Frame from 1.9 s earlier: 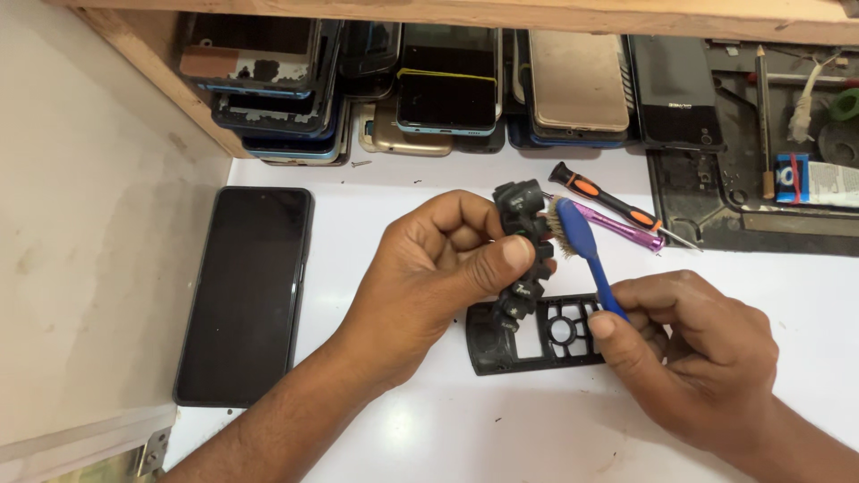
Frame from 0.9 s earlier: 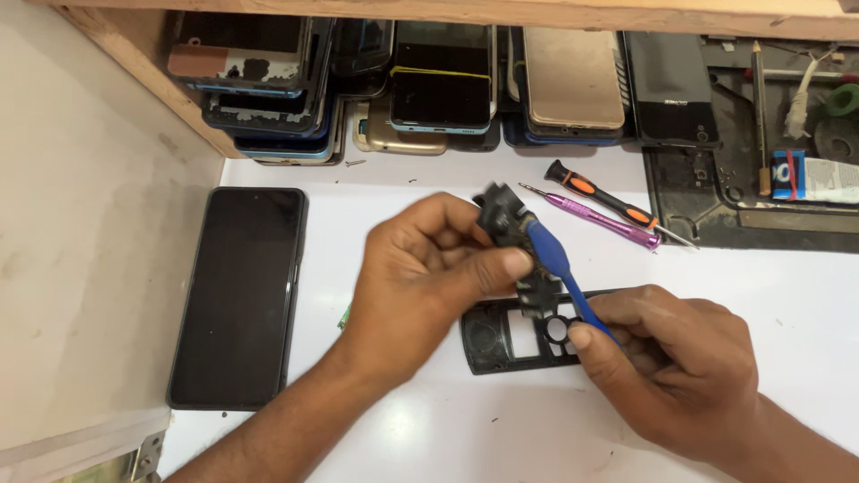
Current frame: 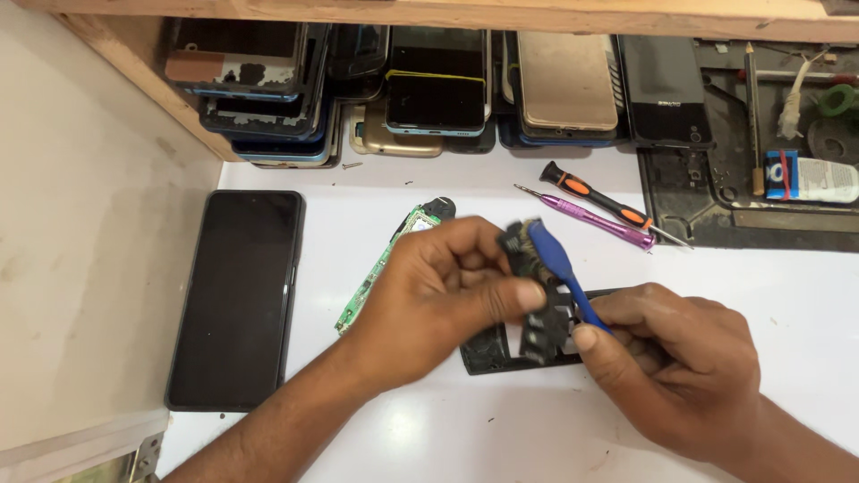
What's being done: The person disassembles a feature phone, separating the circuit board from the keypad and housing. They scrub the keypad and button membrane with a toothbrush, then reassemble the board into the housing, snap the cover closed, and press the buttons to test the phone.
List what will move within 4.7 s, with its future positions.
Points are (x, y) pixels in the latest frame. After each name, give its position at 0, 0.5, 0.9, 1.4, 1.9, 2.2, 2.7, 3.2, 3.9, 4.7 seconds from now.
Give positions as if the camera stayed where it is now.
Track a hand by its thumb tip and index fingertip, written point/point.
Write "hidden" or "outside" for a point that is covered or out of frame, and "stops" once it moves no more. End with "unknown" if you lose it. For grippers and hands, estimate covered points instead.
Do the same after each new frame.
black rubber keypad: (537, 288) (528, 271) (530, 279) (531, 281) (540, 289) (542, 290) (543, 287) (536, 280) (491, 221) (479, 245)
blue toothbrush: (584, 306) (589, 326) (594, 318) (591, 329) (598, 322) (605, 309) (604, 305) (591, 318) (595, 308) (641, 236)
left hand: (530, 289)/(522, 279) (514, 267)/(509, 257) (524, 289)/(512, 279) (523, 289)/(512, 279) (526, 297)/(526, 282) (529, 296)/(532, 281) (523, 292)/(517, 280) (520, 289)/(509, 276) (465, 214)/(465, 206) (478, 221)/(487, 230)
right hand: (582, 333)/(589, 315) (586, 344)/(595, 338) (589, 340)/(601, 328) (590, 352)/(599, 346) (590, 335)/(602, 325) (600, 321)/(613, 310) (597, 331)/(608, 319) (587, 341)/(605, 328) (585, 321)/(595, 312) (624, 241)/(632, 222)

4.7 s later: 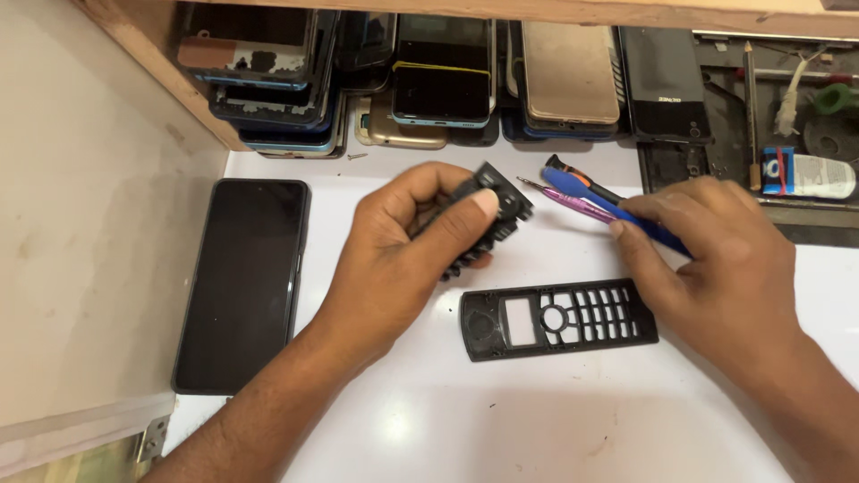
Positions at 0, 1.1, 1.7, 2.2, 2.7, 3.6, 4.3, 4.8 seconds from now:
black rubber keypad: (486, 225) (597, 321) (587, 314) (582, 327) (581, 327) (584, 293) (580, 323) (579, 298)
blue toothbrush: (640, 223) (592, 250) stops
black phone front housing: (558, 319) (558, 319) (550, 346) (541, 327) (542, 325) (579, 250) (589, 280) (567, 252)
left hand: (485, 202)/(493, 212) (554, 323)/(557, 283) (506, 378)/(534, 260) (504, 377)/(533, 262) (497, 370)/(529, 267) (565, 320)/(541, 278) (555, 316)/(556, 286) (549, 306)/(541, 250)
right hand: (624, 227)/(632, 208) (656, 328)/(602, 311) (604, 357)/(578, 280) (609, 367)/(577, 299) (591, 351)/(575, 303) (604, 281)/(598, 253) (598, 298)/(584, 266) (585, 306)/(571, 276)

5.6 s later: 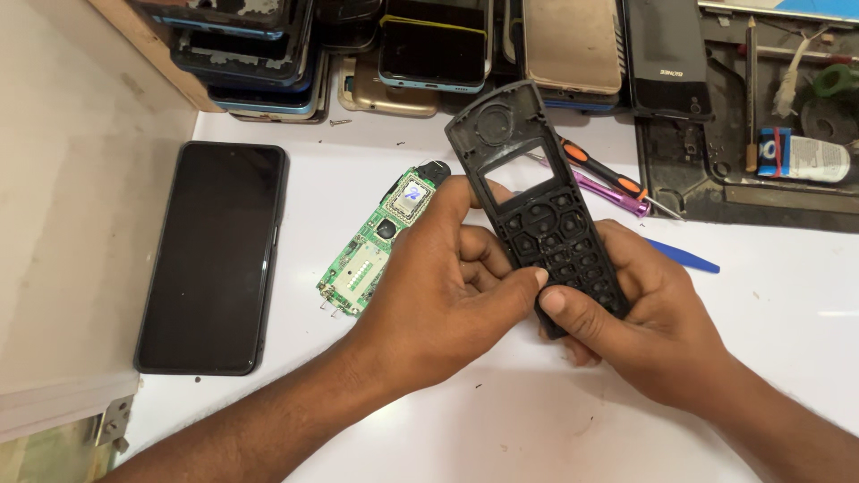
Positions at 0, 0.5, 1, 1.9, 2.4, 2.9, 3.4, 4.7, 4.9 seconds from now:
black rubber keypad: (561, 256) (555, 250) (548, 254) (562, 255) (556, 258) (550, 264) (570, 307) (577, 323) (579, 318)
black phone front housing: (537, 212) (529, 205) (526, 206) (535, 208) (532, 208) (530, 213) (563, 258) (557, 296) (555, 276)
green circuit board: (381, 239) (381, 239) (381, 239) (381, 239) (381, 239) (381, 239) (381, 239) (419, 256) (473, 267)
left hand: (532, 275)/(505, 208) (531, 277)/(501, 208) (538, 289)/(503, 205) (536, 274)/(508, 206) (533, 284)/(510, 208) (522, 241)/(518, 214) (551, 295)/(561, 239) (470, 222)/(419, 201) (507, 213)/(493, 199)
right hand: (548, 294)/(543, 265) (545, 306)/(542, 269) (588, 289)/(541, 264) (579, 306)/(540, 260) (588, 272)/(540, 259) (593, 269)/(540, 269) (603, 265)/(554, 260) (585, 277)/(590, 244) (621, 265)/(615, 246)

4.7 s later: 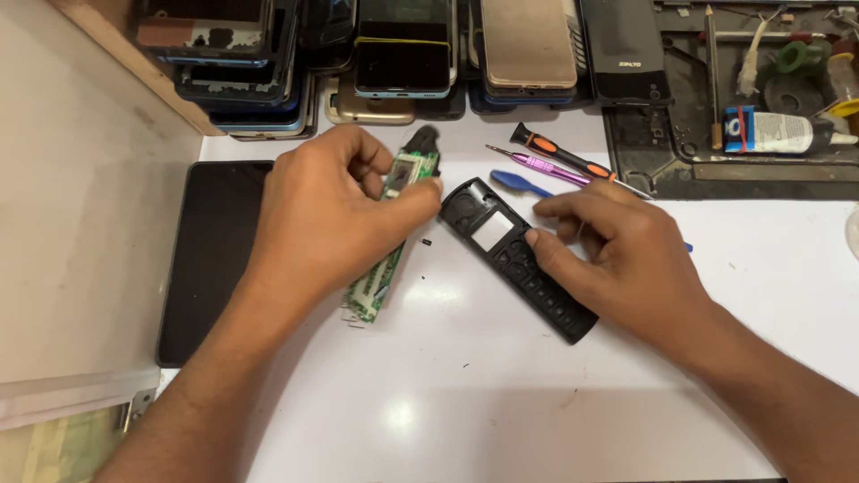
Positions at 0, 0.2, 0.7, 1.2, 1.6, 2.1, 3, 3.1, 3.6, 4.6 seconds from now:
black rubber keypad: (540, 286) (542, 281) (542, 281) (542, 281) (542, 281) (538, 253) hidden hidden hidden (544, 236)
black phone front housing: (517, 260) (514, 243) (514, 243) (514, 243) (514, 243) (513, 248) (517, 241) (518, 245) (520, 242) (506, 222)
green circuit board: (393, 235) (436, 236) (505, 253) (522, 205) (552, 178) (561, 162) (545, 216) (538, 220) (538, 214) (538, 197)
left hand: (427, 197)/(387, 185) (448, 180)/(445, 175) (480, 212)/(499, 185) (440, 156)/(453, 159) (451, 242)/(435, 108) (468, 287)/(476, 167) (455, 252)/(470, 136) (457, 251)/(471, 137) (458, 251)/(473, 134) (482, 209)/(486, 141)
right hand: (540, 242)/(545, 213) (566, 226)/(561, 210) (545, 302)/(529, 236) (605, 215)/(547, 216) (645, 180)/(557, 178) (640, 192)/(571, 184) (591, 260)/(593, 189) (585, 261)/(585, 198) (583, 254)/(585, 192) (628, 187)/(600, 185)

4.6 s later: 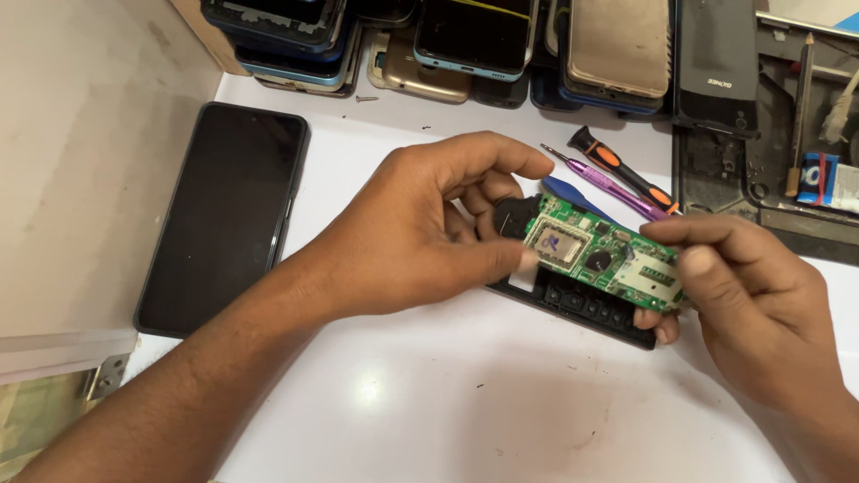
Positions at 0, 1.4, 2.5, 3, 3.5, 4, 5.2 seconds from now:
black phone front housing: (560, 294) (560, 294) (553, 306) (551, 311) (554, 311) (556, 314) (527, 284)
green circuit board: (595, 255) (604, 251) (575, 278) (567, 279) (571, 279) (573, 280) (532, 295)
left hand: (525, 258)/(546, 176) (518, 211)/(562, 188) (472, 290)/(526, 165) (471, 292)/(524, 171) (472, 295)/(523, 175) (480, 298)/(538, 169) (506, 253)/(521, 252)
right hand: (691, 253)/(653, 239) (663, 308)/(639, 261) (613, 325)/(617, 256) (603, 328)/(606, 259) (607, 328)/(608, 259) (606, 327)/(607, 260) (626, 221)/(580, 232)

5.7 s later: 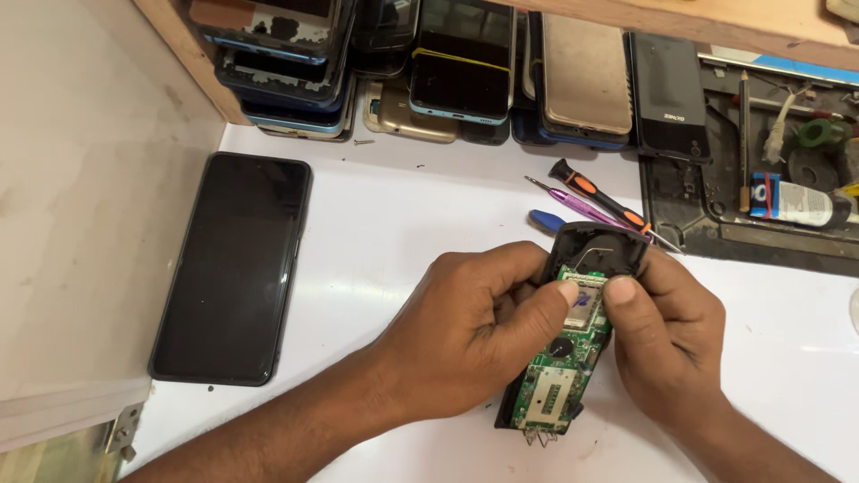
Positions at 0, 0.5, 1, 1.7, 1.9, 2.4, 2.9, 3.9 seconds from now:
black phone front housing: (569, 333) (556, 295) (558, 285) (534, 252) (523, 244) (523, 243) (536, 236) (539, 223)
green circuit board: (564, 343) (556, 304) (561, 291) (538, 253) (527, 243) (529, 243) (539, 247) hidden
left hand: (566, 295)/(548, 320) (534, 248)/(538, 277) (555, 305)/(562, 280) (538, 263)/(541, 255) (530, 251)/(533, 247) (534, 262)/(532, 246) (540, 268)/(538, 252) (528, 235)/(538, 211)
right hand: (620, 287)/(588, 261) (594, 293)/(563, 253) (603, 274)/(566, 240) (572, 299)/(541, 245) (580, 303)/(539, 253) (581, 302)/(538, 255) (567, 306)/(550, 267) (597, 327)/(585, 227)

